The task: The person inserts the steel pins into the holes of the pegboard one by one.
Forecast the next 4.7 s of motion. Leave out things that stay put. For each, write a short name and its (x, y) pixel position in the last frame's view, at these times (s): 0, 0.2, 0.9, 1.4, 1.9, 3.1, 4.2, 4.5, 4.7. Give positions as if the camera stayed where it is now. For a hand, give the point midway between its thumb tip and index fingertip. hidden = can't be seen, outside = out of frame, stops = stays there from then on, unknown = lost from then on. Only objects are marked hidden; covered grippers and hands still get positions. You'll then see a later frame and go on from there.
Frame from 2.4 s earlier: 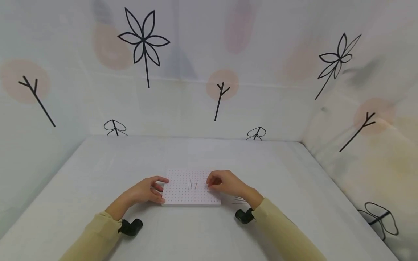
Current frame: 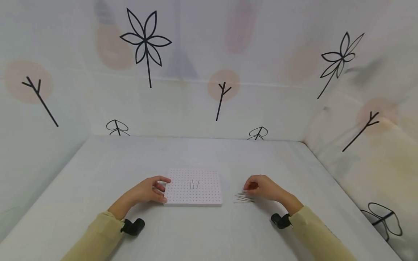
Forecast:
thin steel pin: (243, 194) (243, 194) (245, 194) (244, 193) (240, 186) (223, 178) (208, 182) (202, 184) (199, 185)
right hand: (252, 193) (252, 194) (251, 195) (251, 194) (248, 188) (228, 180) (214, 184) (209, 186) (205, 187)

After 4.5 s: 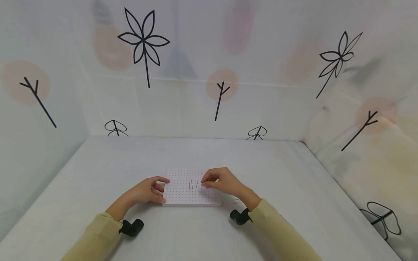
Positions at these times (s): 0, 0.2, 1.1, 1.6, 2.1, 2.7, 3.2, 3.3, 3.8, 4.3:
thin steel pin: (201, 183) (198, 184) (189, 187) stops
right hand: (208, 186) (204, 186) (196, 187) (198, 186) (206, 188) (216, 189) (225, 190) (227, 190) (235, 192) (244, 195)

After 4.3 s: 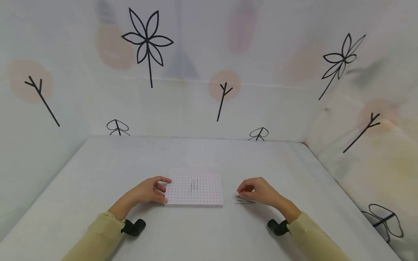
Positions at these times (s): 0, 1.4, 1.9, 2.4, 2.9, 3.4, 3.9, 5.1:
thin steel pin: hidden (243, 197) (243, 198) (241, 192) (236, 187) (228, 184) (222, 184) (205, 184)
right hand: (245, 195) (249, 198) (248, 197) (248, 192) (242, 187) (234, 185) (228, 185) (211, 186)

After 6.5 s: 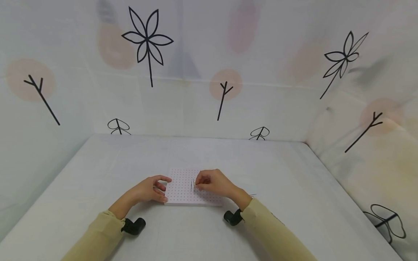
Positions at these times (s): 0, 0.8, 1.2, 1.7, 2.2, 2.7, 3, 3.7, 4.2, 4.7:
thin steel pin: hidden hidden hidden hidden hidden (244, 197) (244, 197) (242, 197) (239, 192) (236, 186)
right hand: (202, 188) (206, 190) (213, 190) (223, 189) (235, 189) (247, 192) (248, 197) (247, 198) (247, 192) (243, 188)

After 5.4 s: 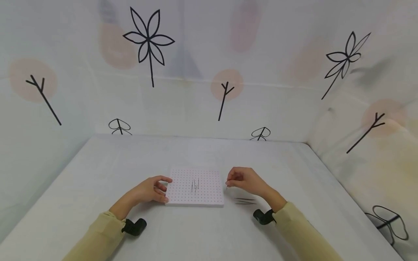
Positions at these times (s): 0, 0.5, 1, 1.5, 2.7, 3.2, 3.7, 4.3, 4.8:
thin steel pin: (227, 185) (218, 183) (211, 184) (204, 183) (200, 187) stops
right hand: (234, 184) (225, 183) (217, 184) (210, 185) (212, 188) (221, 190) (229, 191) (239, 194) (246, 198)

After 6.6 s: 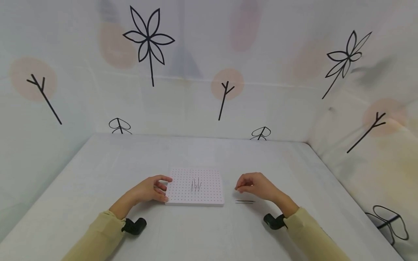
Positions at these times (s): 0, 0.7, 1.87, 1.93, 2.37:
thin steel pin: (236, 188) (224, 186) (205, 187) (203, 187) (196, 188)
right hand: (243, 191) (231, 187) (211, 188) (210, 188) (203, 190)

